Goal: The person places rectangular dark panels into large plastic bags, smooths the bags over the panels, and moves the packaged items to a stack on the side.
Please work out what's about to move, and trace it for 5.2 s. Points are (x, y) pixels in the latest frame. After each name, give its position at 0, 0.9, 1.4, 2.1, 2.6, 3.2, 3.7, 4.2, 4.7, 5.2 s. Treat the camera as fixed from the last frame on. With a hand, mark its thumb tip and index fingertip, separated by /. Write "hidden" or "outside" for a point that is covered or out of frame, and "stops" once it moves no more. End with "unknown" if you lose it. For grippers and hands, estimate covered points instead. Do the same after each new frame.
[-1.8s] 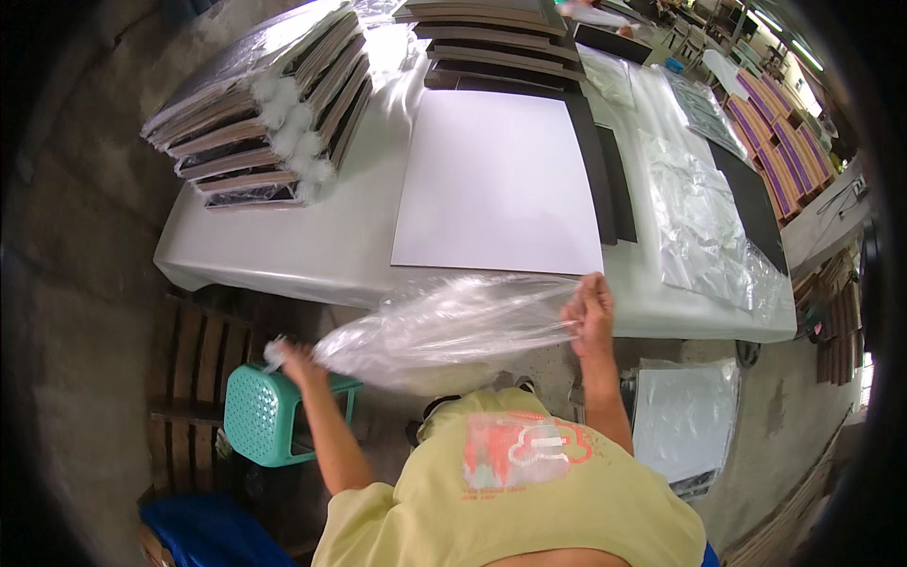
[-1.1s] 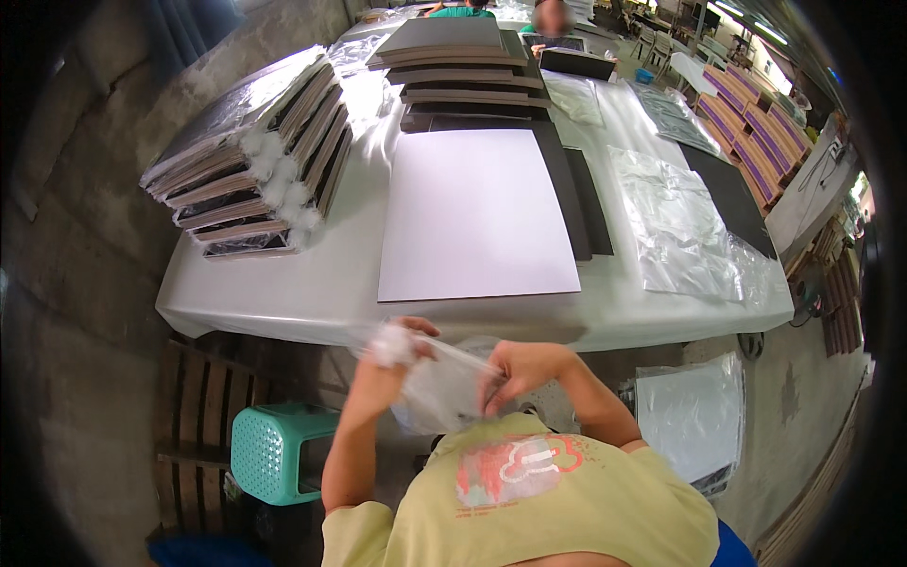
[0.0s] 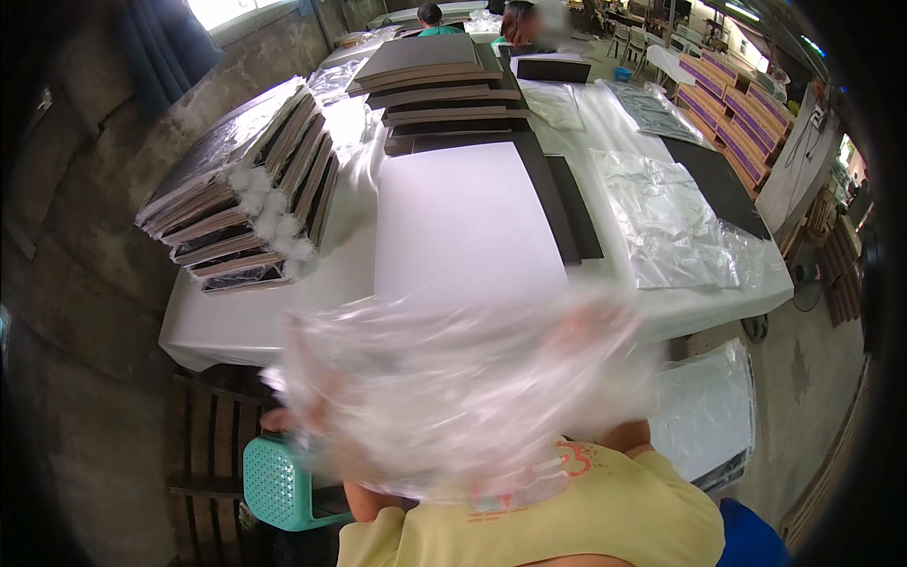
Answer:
black and white rectangular panel: (463, 227) (463, 227) (464, 234) (463, 271) (479, 267) (485, 257) (454, 137) (475, 254) (481, 317) (493, 318)
clear plastic bag: (453, 390) (451, 394) (469, 312) (477, 359) (486, 351) (482, 280) (442, 107) (471, 185) (478, 262) (494, 315)
bunch of clear plastic bags: (281, 386) (308, 370) (408, 399) (414, 413) (426, 403) (413, 381) (431, 327) (382, 374) (402, 420) (380, 441)
left hand: (421, 445)/(437, 426) (345, 389)/(339, 360) (376, 323)/(377, 307) (382, 370)/(377, 360) (389, 361)/(385, 344) (258, 316)/(280, 275) (337, 203)/(327, 213) (353, 242)/(343, 235) (376, 324)/(367, 321) (380, 435)/(380, 413)
right hand: (572, 429)/(521, 408) (569, 391)/(550, 360) (568, 297)/(573, 278) (581, 335)/(585, 321) (594, 338)/(592, 324) (667, 227)/(655, 196) (584, 170)/(592, 171) (583, 221)/(595, 203) (590, 293)/(598, 303) (613, 401)/(613, 415)

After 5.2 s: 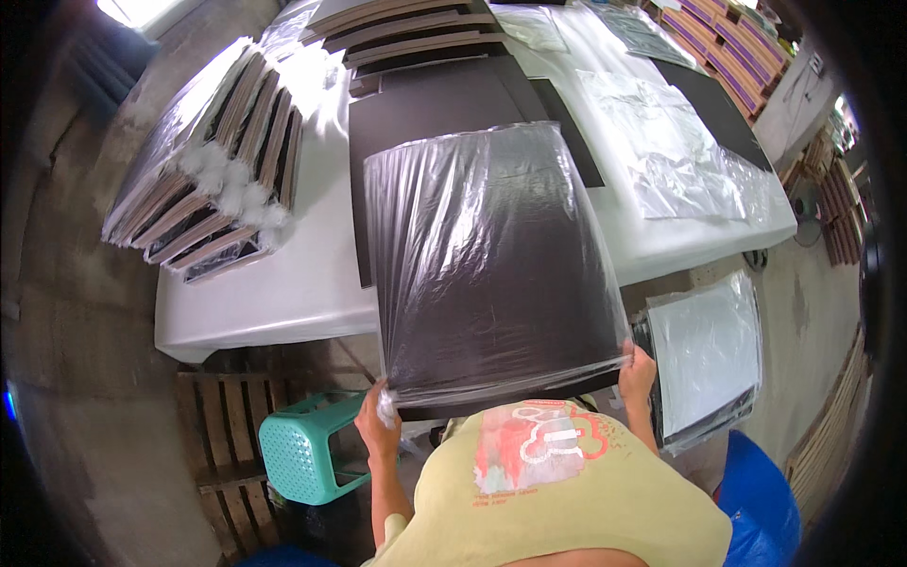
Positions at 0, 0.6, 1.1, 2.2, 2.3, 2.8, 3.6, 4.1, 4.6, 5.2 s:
black and white rectangular panel: (492, 265) (519, 257) (704, 311) (709, 357) stops
clear plastic bag: (492, 259) (519, 257) (704, 311) (709, 357) stops
clear plastic bag: hidden hidden hidden hidden hidden (464, 309) (450, 303) (428, 341) (550, 318) (419, 387)
bunch of clear plastic bags: (388, 411) (406, 414) (474, 361) (517, 315) (512, 328) (461, 350) (420, 346) (417, 380) (393, 377) (326, 453)
left hand: (387, 404)/(383, 382) (400, 354)/(397, 356) (486, 366)/(485, 369) (450, 272)/(466, 240) (458, 277)/(473, 250) (436, 306)/(448, 307) (436, 304)/(425, 275) (310, 299)/(334, 301) (372, 372)/(390, 326) (289, 367)/(256, 324)
right hand: (627, 343)/(627, 357) (613, 312)/(610, 301) (703, 414)/(704, 410) (516, 317)/(520, 283) (491, 303)/(494, 282) (460, 280)/(463, 284) (465, 266)/(469, 272) (547, 375)/(529, 355) (636, 265)/(607, 263) (619, 331)/(604, 328)

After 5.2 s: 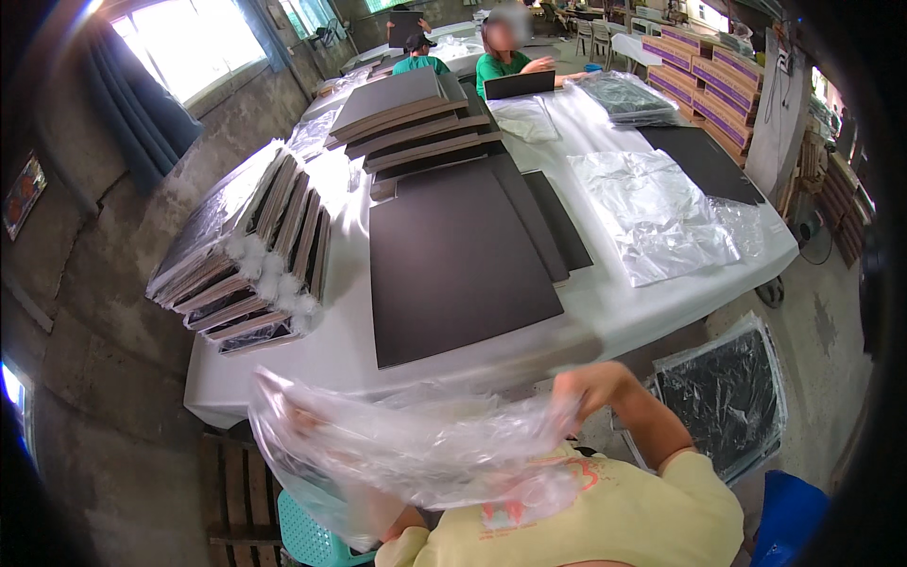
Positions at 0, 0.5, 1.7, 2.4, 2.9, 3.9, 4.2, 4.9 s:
black and white rectangular panel: (456, 272) (456, 272) (441, 262) (463, 298) (470, 304) (461, 313) (469, 320) (426, 178)
clear plastic bag: (411, 442) (429, 415) (463, 342) (489, 391) (482, 391) (471, 359) (480, 395) (409, 158)
bunch of clear plastic bags: (333, 496) (326, 455) (412, 422) (415, 443) (403, 450) (410, 449) (414, 463) (390, 349)
left hand: (308, 422)/(283, 390) (326, 418)/(312, 386) (380, 369)/(371, 352) (395, 412)/(390, 398) (385, 395)/(381, 394) (336, 376)/(339, 367) (380, 399)/(381, 388) (296, 216)/(294, 220)
right hand: (590, 389)/(577, 388) (558, 390)/(538, 400) (557, 309)/(557, 286) (589, 347)/(589, 338) (594, 376)/(591, 364) (610, 287)/(609, 258) (579, 349)/(586, 340) (561, 147)/(569, 137)

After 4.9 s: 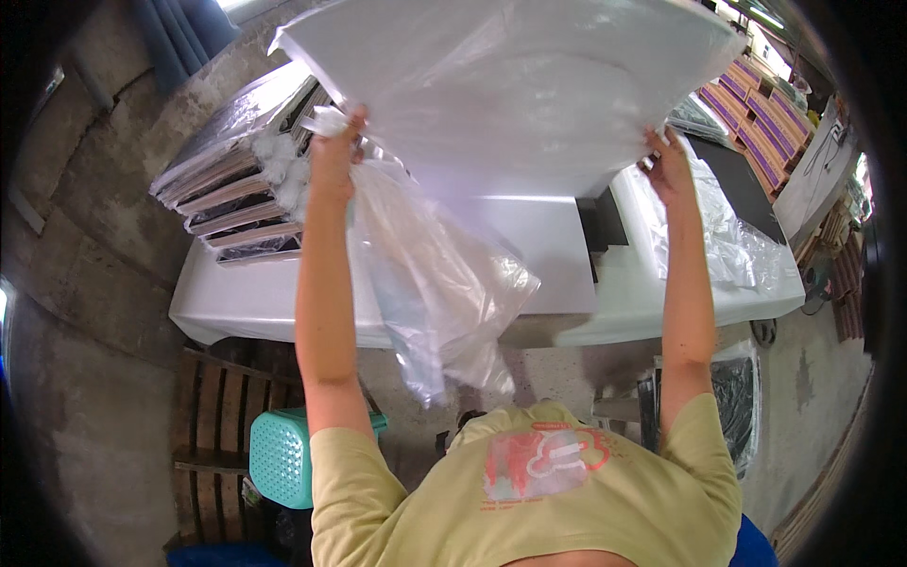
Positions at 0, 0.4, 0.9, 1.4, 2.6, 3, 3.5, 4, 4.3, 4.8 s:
black and white rectangular panel: (503, 113) (509, 118) (512, 311) (510, 307) (528, 298) (518, 298) (527, 297) (711, 388) (695, 430) (705, 419)
clear plastic bag: (503, 85) (510, 83) (509, 226) (508, 257) (528, 292) (518, 298) (527, 297) (711, 388) (695, 430) (705, 419)
bunch of clear plastic bags: (432, 276) (406, 267) (419, 282) hidden (407, 366) (403, 444) (413, 417) (515, 382) (570, 373) (600, 336)
left hand: (363, 112)/(358, 117) (350, 94)/(334, 106) (439, 287)/(422, 266) (391, 329)/(386, 308) (400, 375)/(396, 355) (394, 441)/(392, 422) (434, 407)/(420, 399) (533, 374)/(528, 383) (581, 354)/(579, 360) (573, 292)/(577, 296)
right hand: (647, 126)/(651, 120) (679, 121)/(693, 111) (593, 286)/(603, 264) (624, 307)/(632, 314) (636, 398)/(641, 408) (642, 414)/(646, 412) (618, 366)/(618, 357) (678, 482)/(685, 478) (668, 495)/(671, 501) (675, 433)/(683, 429)

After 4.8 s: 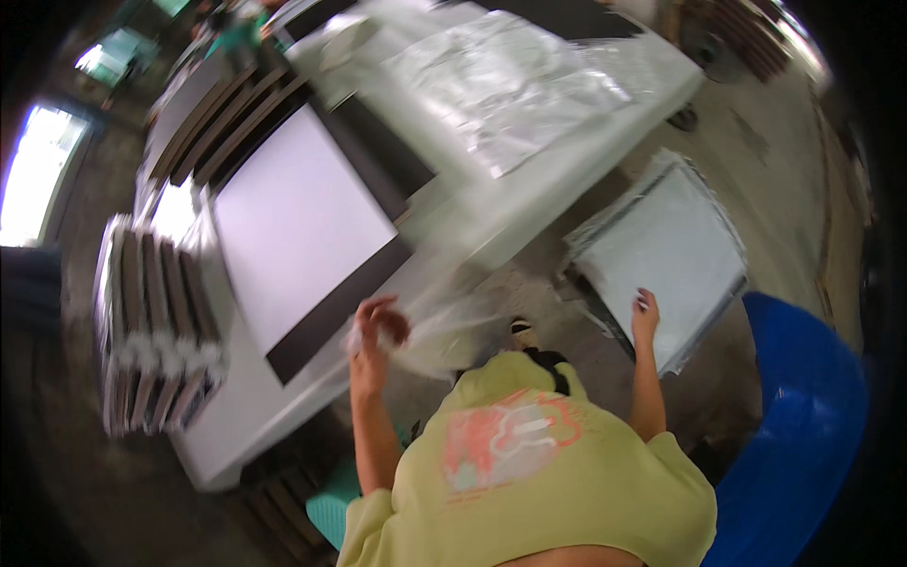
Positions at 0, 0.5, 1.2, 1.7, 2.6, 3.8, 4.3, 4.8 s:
clear plastic bag: hidden hidden (331, 366) (330, 383) (327, 430) (328, 426) (396, 406) (354, 347)
bunch of clear plastic bags: (432, 326) (360, 375) (341, 387) (358, 406) (325, 456) (339, 472) (308, 470) (346, 426)
left hand: (359, 321)/(387, 299) (329, 360)/(337, 322) (312, 372)/(316, 364) (278, 423)/(297, 415) (271, 452)/(280, 435) (249, 463)/(253, 435) (314, 469)/(333, 441) (292, 397)/(276, 382)
right hand: (634, 301)/(641, 291) (348, 346)/(350, 338) (328, 348)/(330, 343) (338, 320)/(345, 333) (385, 417)/(371, 401) (469, 375)/(423, 355) (539, 298)/(495, 218) (438, 274)/(422, 239)

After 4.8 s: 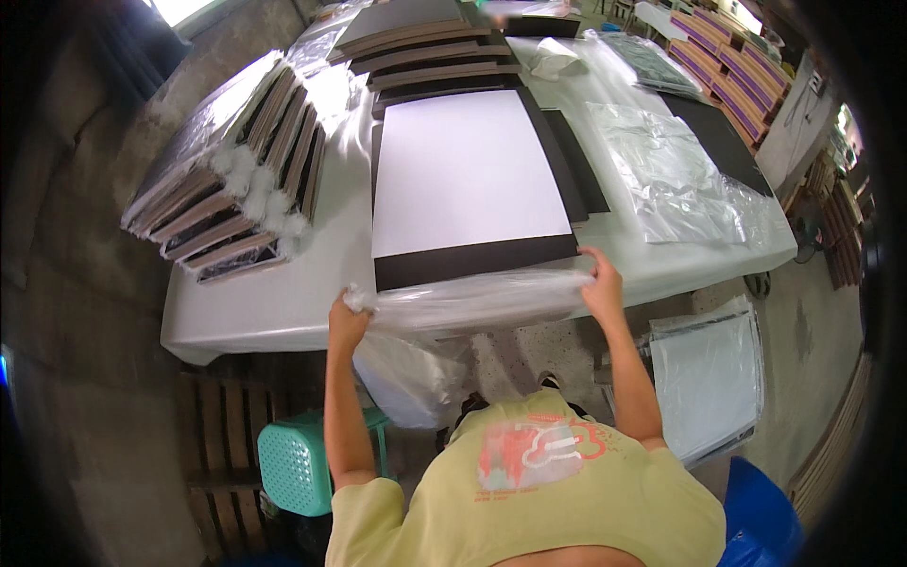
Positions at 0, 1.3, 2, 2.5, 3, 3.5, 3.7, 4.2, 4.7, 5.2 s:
black and white rectangular panel: (465, 170) (475, 259) (492, 286) (431, 87) (479, 209) (506, 278) (518, 273) (513, 280) (519, 279) (709, 343)
clear plastic bag: (475, 302) (490, 357) (491, 324) (420, 54) (457, 128) (491, 222) (506, 240) (503, 284) (509, 280) (699, 343)
bunch of clear plastic bags: (404, 371) (417, 403) (278, 317) (413, 287) (323, 313) (383, 304) (380, 326) (390, 437) (401, 395) (540, 333)
left hand: (370, 314)/(360, 291) (386, 370)/(376, 352) (300, 313)/(299, 293) (295, 152)/(292, 165) (329, 236)/(312, 227) (383, 310)/(375, 300) (379, 342)/(370, 326) (389, 435)/(386, 427) (420, 396)/(411, 395) (539, 335)/(557, 323)
right hand: (583, 283)/(587, 249) (596, 330)/(602, 313) (661, 242)/(649, 224) (582, 120)/(585, 120) (606, 181)/(605, 167) (594, 266)/(604, 271) (618, 290)/(625, 301) (626, 404)/(630, 409) (599, 347)/(605, 334) (678, 445)/(682, 441)

